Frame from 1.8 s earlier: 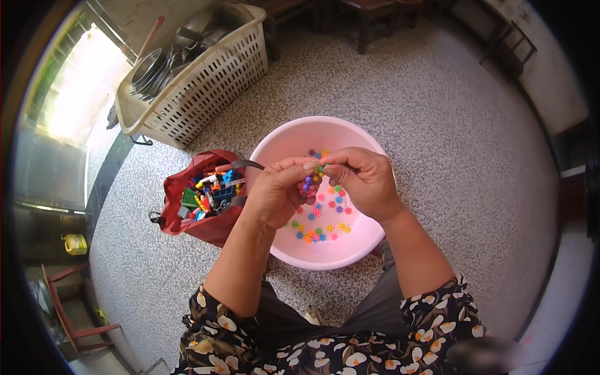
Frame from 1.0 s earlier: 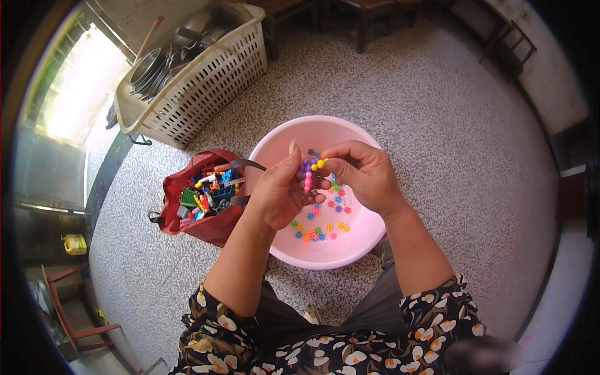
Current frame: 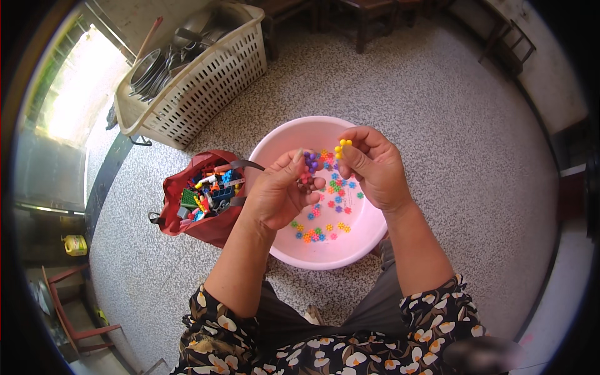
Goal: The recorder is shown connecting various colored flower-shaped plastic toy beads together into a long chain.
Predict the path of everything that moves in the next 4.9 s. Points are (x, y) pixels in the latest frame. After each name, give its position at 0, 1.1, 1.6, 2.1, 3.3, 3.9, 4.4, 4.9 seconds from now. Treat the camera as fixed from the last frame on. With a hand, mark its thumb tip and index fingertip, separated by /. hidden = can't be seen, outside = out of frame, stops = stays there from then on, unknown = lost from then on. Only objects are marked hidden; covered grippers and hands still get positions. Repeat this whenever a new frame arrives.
pink plastic basin: (321, 193) (321, 193) (321, 193) (321, 193) (321, 193) (320, 193) (326, 186) (337, 193)
purple flower bead: (311, 162) (327, 166) (336, 148) hidden hidden hidden hidden hidden
pink flower bead: (305, 177) (322, 178) (313, 166) (320, 159) hidden hidden hidden hidden
left hand: (298, 157)/(312, 158) (312, 167)/(320, 166) (304, 160)/(310, 155) (302, 157)/(313, 156) (246, 136)/(253, 133) (226, 134)/(233, 129) (222, 133)/(228, 129) (238, 130)/(246, 126)
right hand: (347, 150)/(343, 142) (330, 168)/(326, 161) (342, 148)/(335, 142) (325, 162)/(321, 156) (352, 196)/(353, 188) (362, 244)/(364, 248) (373, 227)/(371, 222) (395, 224)/(396, 220)

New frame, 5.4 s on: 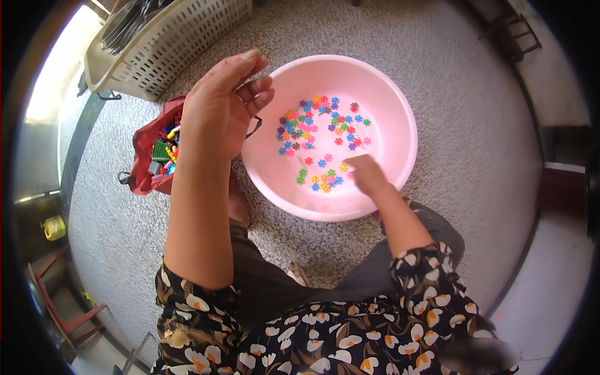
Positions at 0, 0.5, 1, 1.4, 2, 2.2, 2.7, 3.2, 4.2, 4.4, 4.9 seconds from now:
green flower bead: hidden hidden (335, 178) (348, 129) (328, 120) (322, 117) (304, 109) (307, 104) (313, 94) (313, 94) (317, 101)
blue flower bead: hidden hidden hidden (344, 114) (348, 101) (347, 103) (324, 86) (331, 85) (329, 88) (327, 91) (330, 98)
orange flower bead: hidden hidden (334, 163) (360, 104) (355, 79) (356, 79) (352, 75) (352, 80) (351, 88) hidden hidden
pink flower bead: hidden hidden hidden hidden (364, 115) (363, 117) (357, 108) hidden hidden (358, 104) hidden
left hand: (242, 59)/(251, 61) (223, 68)/(236, 60) (250, 66)/(257, 65) (345, 112)/(341, 108) (336, 93)/(338, 91) (333, 96)/(337, 95) (311, 83)/(318, 81) (319, 89)/(322, 84) (305, 95)/(315, 83) (306, 95)/(315, 85) (311, 98)/(318, 92)
right hand: (355, 172)/(348, 162) (330, 199)/(324, 199) (336, 173)/(333, 167) (357, 110)/(353, 100) (363, 85)/(351, 80) (364, 86)/(350, 81) (369, 77)/(358, 81) (344, 85)/(337, 91) (339, 88)/(336, 85) (333, 94)/(333, 90) (342, 99)/(340, 92)

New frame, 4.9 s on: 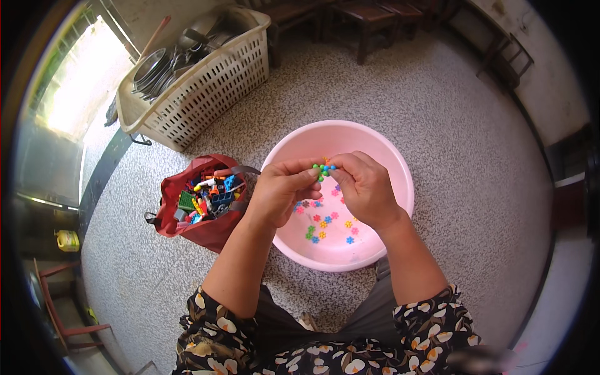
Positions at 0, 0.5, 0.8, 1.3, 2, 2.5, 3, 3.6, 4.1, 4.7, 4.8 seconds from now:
green flower bead: (320, 172) (320, 176) (320, 173) (318, 174) (316, 166) (319, 168) (321, 171) (316, 163) (314, 161) (308, 173) (309, 172)
left hand: (315, 170)/(322, 164) (315, 173)/(322, 168) (313, 171)/(319, 166) (312, 173)/(320, 166) (310, 173)/(315, 157) (311, 171)/(323, 157) (313, 168)/(326, 161) (309, 167)/(321, 159) (305, 164)/(313, 154) stops
right hand: (339, 170)/(337, 165) (337, 172)/(334, 166) (337, 169)/(335, 164) (335, 171)/(334, 167) (351, 156)/(341, 160) (339, 170)/(335, 167) (334, 174)/(333, 169) (326, 173)/(322, 168) (325, 172)/(323, 159) (339, 167)/(331, 156) (345, 164)/(339, 149)

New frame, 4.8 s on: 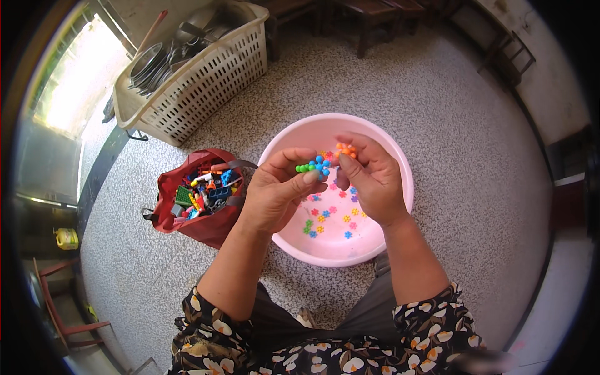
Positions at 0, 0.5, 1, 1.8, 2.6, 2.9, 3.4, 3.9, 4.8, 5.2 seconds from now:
green flower bead: (305, 168) (300, 168) (301, 168) (302, 167) (301, 174) (306, 188) hidden hidden hidden (305, 180)
orange flower bead: (346, 151) (341, 159) (332, 164) (325, 157) (317, 168) (316, 162) (323, 165) (329, 168) (317, 159) (312, 156)
pink flower bead: hidden hidden hidden hidden (338, 159) (339, 154) (337, 158) (338, 163) (325, 150) (319, 145)
left hand: (311, 174)/(311, 154) (310, 177)/(314, 151) (309, 177)/(313, 154) (308, 169)/(314, 154) (306, 171)/(313, 160) (305, 163)/(318, 162) (314, 167)/(325, 164) (322, 169)/(332, 163) (328, 171)/(336, 168) (298, 154)/(323, 151)
right hand: (343, 159)/(336, 144) (342, 164)/(337, 155) (336, 172)/(330, 159) (332, 167)/(323, 151) (349, 147)/(339, 154) (344, 152)/(335, 149) (338, 161)/(336, 156) (341, 168)/(336, 161) (342, 170)/(340, 169) (368, 136)/(353, 139)

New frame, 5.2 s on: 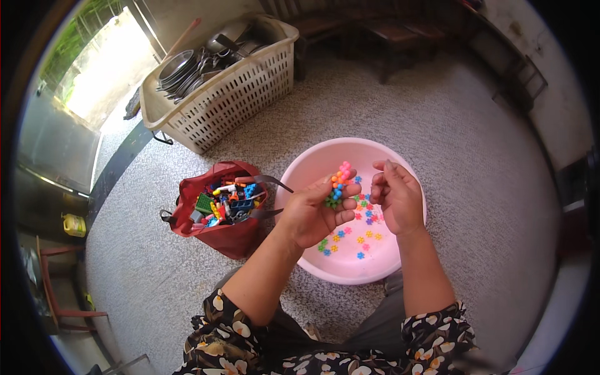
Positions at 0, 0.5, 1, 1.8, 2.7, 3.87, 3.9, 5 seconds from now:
green flower bead: (331, 201) (309, 189) (306, 192) (339, 209) (350, 242) (375, 237) (374, 237) (329, 226)
blue flower bead: (337, 191) (313, 179) (307, 182) (345, 197) (351, 224) (366, 222) (366, 222) (332, 219)
orange flower bead: (339, 179) (312, 164) (303, 172) (344, 184) (350, 206) (354, 212) (353, 212) (340, 214)
pink flower bead: (346, 170) (316, 152) (302, 160) (346, 171) (351, 192) (346, 199) (345, 200) (347, 206)
left hand: (327, 177)/(350, 175) (292, 159)/(327, 154) (294, 174)/(314, 153) (332, 182)/(352, 171) (342, 207)/(363, 190) (348, 216)/(364, 202) (348, 216)/(364, 203) (327, 198)/(354, 195)
right hand: (390, 164)/(376, 166) (355, 218)/(357, 216) (327, 253)/(328, 246) (323, 267)/(332, 264) (386, 171)/(377, 173) (391, 176)/(381, 174) (391, 176)/(381, 174) (386, 183)/(376, 174)

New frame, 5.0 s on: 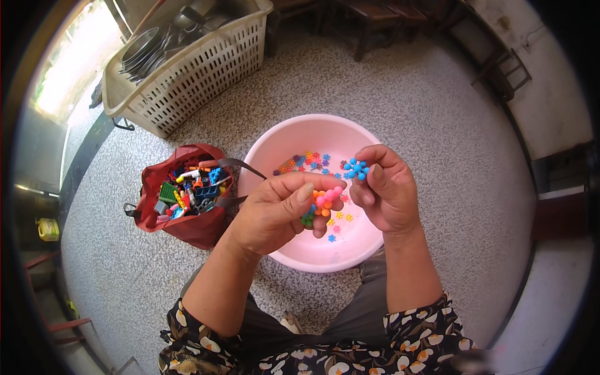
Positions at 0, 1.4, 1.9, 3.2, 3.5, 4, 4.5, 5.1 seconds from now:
green flower bead: (307, 220) (300, 222) (302, 225) (301, 217) (300, 220) (299, 224) (297, 228) (290, 211)
blue flower bead: (311, 212) hidden hidden (308, 212) hidden hidden hidden (296, 201)
orange flower bead: (321, 205) (321, 212) (322, 216) hidden hidden hidden hidden (294, 187)
pink flower bead: (329, 196) (332, 201) (331, 206) (320, 201) hidden hidden hidden (300, 173)
blue flower bead: (356, 169) (344, 200) (341, 207) (331, 187) (337, 192) (337, 198) (333, 193) (300, 157)
yellow flower bead: hidden (378, 193) (374, 195) (355, 174) (350, 180) (348, 187) (341, 187) (302, 142)
left hand: (306, 188)/(336, 182) (322, 186)/(334, 202) (322, 190)/(332, 208) (315, 181)/(328, 178) (326, 191)/(336, 183) (331, 198)/(337, 192) (327, 193)/(332, 193) (281, 149)/(308, 145)
right hand: (375, 169)/(361, 157) (356, 204)/(352, 194) (349, 206)/(344, 197) (360, 174)/(353, 160) (354, 186)/(348, 171) (351, 197)/(345, 178) (341, 200)/(336, 179) (316, 204)/(317, 200)

